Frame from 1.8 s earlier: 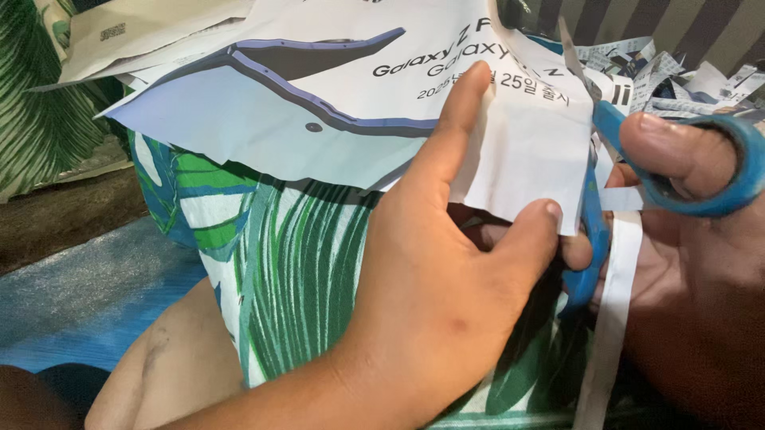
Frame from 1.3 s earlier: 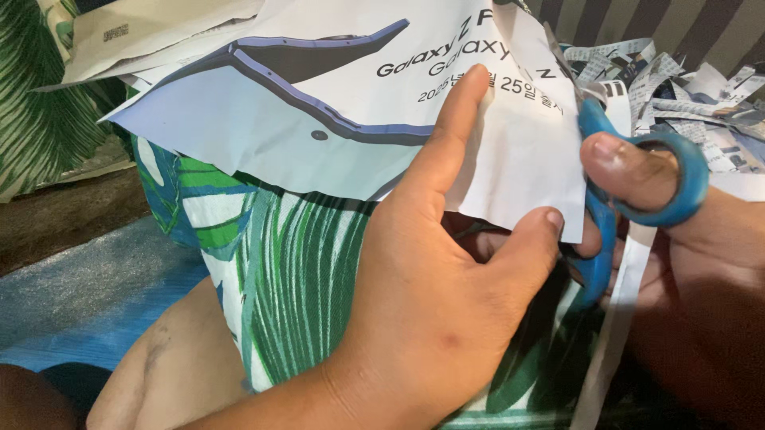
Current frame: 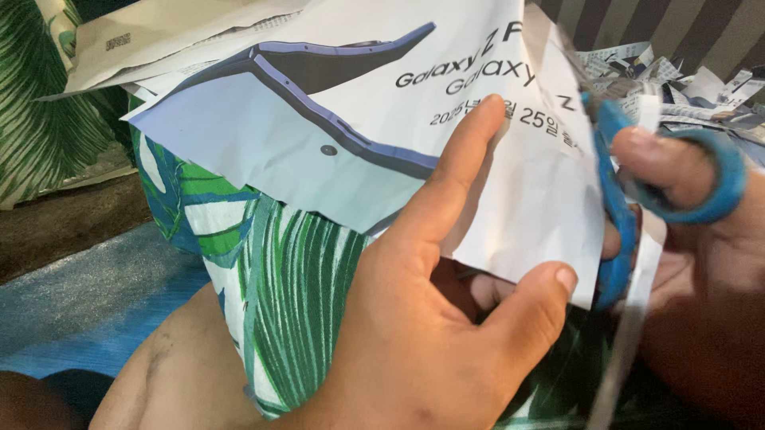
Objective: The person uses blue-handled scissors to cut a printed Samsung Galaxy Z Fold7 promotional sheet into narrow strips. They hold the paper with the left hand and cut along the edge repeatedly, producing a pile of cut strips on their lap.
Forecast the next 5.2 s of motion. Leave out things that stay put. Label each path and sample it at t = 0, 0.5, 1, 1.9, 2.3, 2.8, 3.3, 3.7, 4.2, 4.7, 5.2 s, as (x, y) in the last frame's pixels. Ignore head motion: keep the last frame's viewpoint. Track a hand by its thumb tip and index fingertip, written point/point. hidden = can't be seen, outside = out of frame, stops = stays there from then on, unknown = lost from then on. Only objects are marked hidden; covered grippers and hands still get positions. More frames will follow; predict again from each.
blue-handled scissors: (610, 134) (621, 121) (615, 129) (625, 115) (620, 103) (589, 97) (593, 97) (589, 90) (590, 83) (612, 96) (586, 111)
Samsung Galaxy promotional sheet: (394, 107) (396, 116) (392, 120) (402, 133) (399, 130) (385, 123) (383, 137) (381, 138) (378, 132) (373, 121) (373, 2)
long white paper strips: (646, 257) (642, 245) (644, 245) (663, 233) (644, 217) (614, 204) (613, 211) (608, 184) (620, 177) (625, 219) (607, 224)
left hand: (564, 276)/(497, 113) (573, 292)/(506, 134) (560, 293)/(502, 142) (586, 325)/(510, 154) (565, 321)/(499, 158) (550, 327)/(492, 169) (556, 336)/(494, 169) (556, 351)/(501, 167) (557, 339)/(498, 160) (529, 237)/(495, 65) (450, 144)/(519, 28)
right hand: (625, 125)/(536, 184) (599, 114)/(539, 199) (637, 126)/(561, 163) (625, 116)/(548, 162) (650, 88)/(538, 140) (610, 111)/(556, 150) (617, 96)/(569, 117) (617, 70)/(539, 108) (611, 79)/(553, 110) (658, 84)/(597, 102) (630, 91)/(588, 133)

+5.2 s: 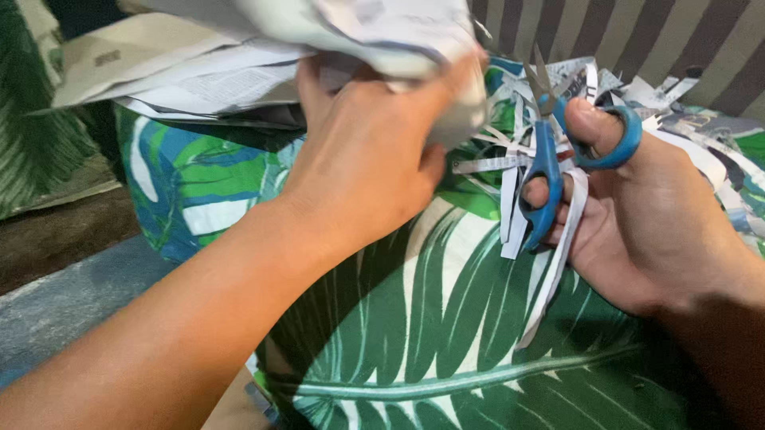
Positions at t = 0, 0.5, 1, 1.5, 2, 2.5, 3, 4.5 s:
blue-handled scissors: (550, 119) (548, 124) (529, 146) (528, 150) (530, 156) (522, 161) (524, 161) (534, 151)
Samsung Galaxy promotional sheet: (365, 30) (374, 26) (285, 49) (292, 51) (310, 62) (313, 60) (314, 63) (330, 73)
long white paper strips: (573, 217) (571, 225) (560, 248) (561, 261) (563, 270) (554, 277) (547, 286) (560, 276)
left hand: (434, 150)/(488, 52) (443, 141)/(430, 48) (441, 49)/(435, 41) (450, 39)/outside (467, 71)/(435, 18) (491, 80)/(468, 22) (479, 84)/(437, 24) (501, 111)/(442, 45)
right hand: (584, 103)/(553, 139) (577, 109)/(548, 141) (538, 149)/(537, 193) (564, 159)/(533, 201) (551, 157)/(531, 207) (543, 167)/(528, 213) (529, 176)/(528, 233) (538, 169)/(541, 239)

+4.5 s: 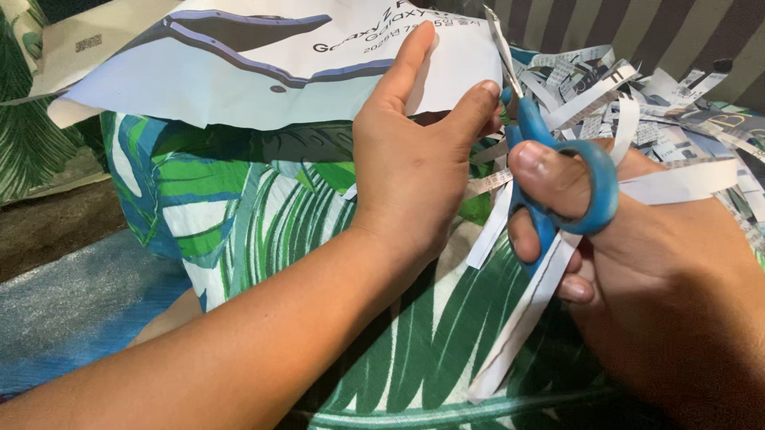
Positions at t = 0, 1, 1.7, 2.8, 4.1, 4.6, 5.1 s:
blue-handled scissors: (527, 134) (542, 132) (544, 131) (537, 128) (548, 123) (545, 127) (551, 117)
Samsung Galaxy promotional sheet: (317, 57) (332, 61) (332, 62) (333, 64) (344, 69) (338, 69) (339, 75)
long white paper strips: (555, 263) (568, 249) (569, 263) (562, 238) (574, 234) (575, 241) (575, 232)
left hand: (493, 93)/(433, 27) (522, 109)/(459, 32) (519, 112)/(459, 32) (517, 123)/(463, 46) (521, 146)/(478, 60) (519, 143)/(471, 52) (522, 164)/(475, 78)
right hand: (531, 152)/(536, 225) (561, 129)/(526, 166) (542, 139)/(537, 177) (559, 141)/(529, 172) (567, 128)/(537, 157) (548, 136)/(535, 162) (578, 118)/(553, 155)

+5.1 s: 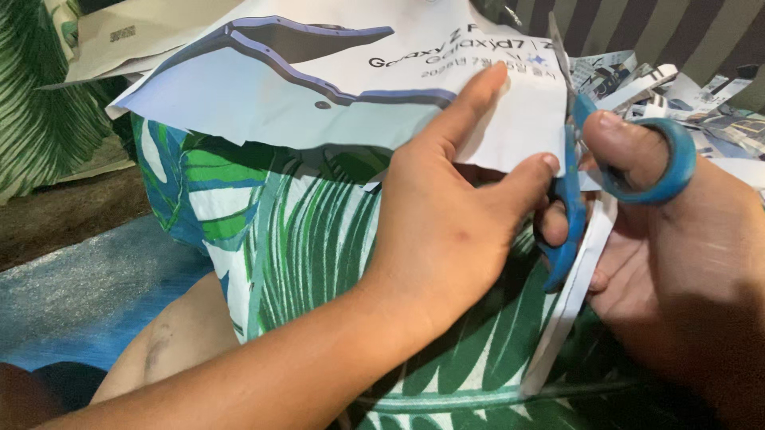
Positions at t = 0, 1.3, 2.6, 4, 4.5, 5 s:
blue-handled scissors: (576, 122) (556, 122) (545, 115) (562, 102) (561, 109) (559, 115)
long white paper strips: (595, 239) (568, 236) (550, 234) (569, 227) (575, 229) (572, 244)
left hand: (548, 169)/(501, 80) (527, 187)/(492, 94) (515, 181)/(471, 85) (523, 192)/(481, 85) (538, 220)/(498, 105) (536, 222)/(497, 108)
right hand: (604, 124)/(576, 160) (567, 126)/(540, 143) (547, 118)/(522, 140) (579, 91)/(539, 106) (576, 113)/(542, 138) (555, 127)/(545, 142)

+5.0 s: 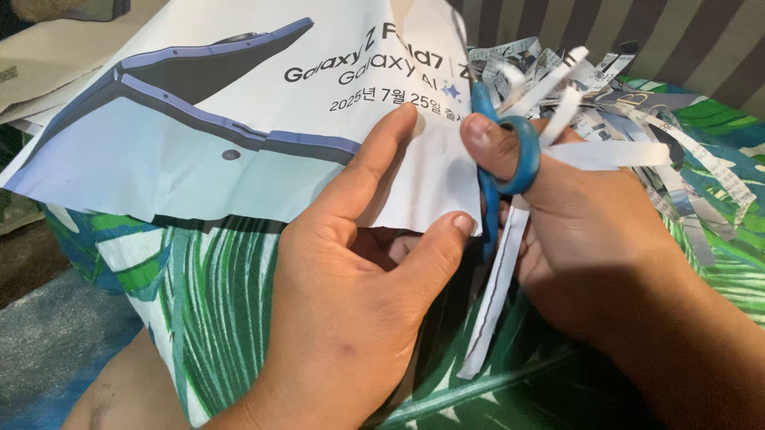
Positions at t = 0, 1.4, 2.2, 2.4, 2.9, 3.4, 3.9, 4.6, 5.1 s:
blue-handled scissors: (483, 113) (486, 97) (500, 88) (507, 71) (502, 79) (500, 80) (495, 77) (498, 76) (494, 89)
Samsung Galaxy promotional sheet: (281, 102) (289, 115) (295, 118) (296, 118) (298, 122) (295, 121) (298, 127) (304, 131) (264, 99)
long white paper strips: (512, 239) (524, 216) (534, 208) (533, 191) (539, 192) (537, 188) (535, 180) (538, 180) (521, 209)
left hand: (465, 228)/(416, 115) (465, 275)/(426, 151) (472, 305)/(444, 176) (479, 310)/(450, 182) (475, 326)/(445, 187) (467, 330)/(445, 192) (461, 350)/(447, 206) (457, 356)/(445, 217) (403, 248)/(353, 121)
right hand: (478, 127)/(476, 140) (491, 106)/(483, 136) (509, 96)/(500, 132) (554, 74)/(479, 100) (527, 113)/(491, 122) (522, 72)/(464, 87) (514, 73)/(501, 105) (518, 67)/(506, 103) (539, 56)/(498, 97)

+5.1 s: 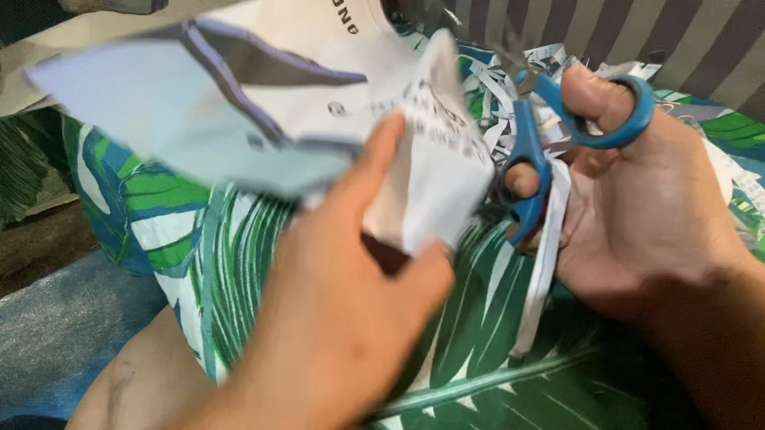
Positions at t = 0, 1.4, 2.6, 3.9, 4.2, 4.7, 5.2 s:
blue-handled scissors: (532, 105) (481, 156) (512, 158) (527, 149) (525, 147) (535, 146) (545, 139)
Samsung Galaxy promotional sheet: (305, 102) (274, 56) (300, 63) (314, 70) (311, 70) (315, 67) (344, 86)
long white paper strips: (551, 227) (517, 277) (538, 301) (567, 298) (568, 310) (577, 299) (587, 288)
left hand: (428, 257)/(387, 128) (416, 71)/(382, 9) (461, 48)/(451, 36) (502, 79)/(476, 32) (493, 87)/(465, 30) (497, 93)/(469, 22) (512, 140)/(433, 34)
right hand: (582, 75)/(534, 113) (509, 153)/(483, 216) (511, 174)/(513, 233) (544, 163)/(527, 241) (527, 172)/(516, 229) (558, 155)/(533, 235) (571, 144)/(542, 209)

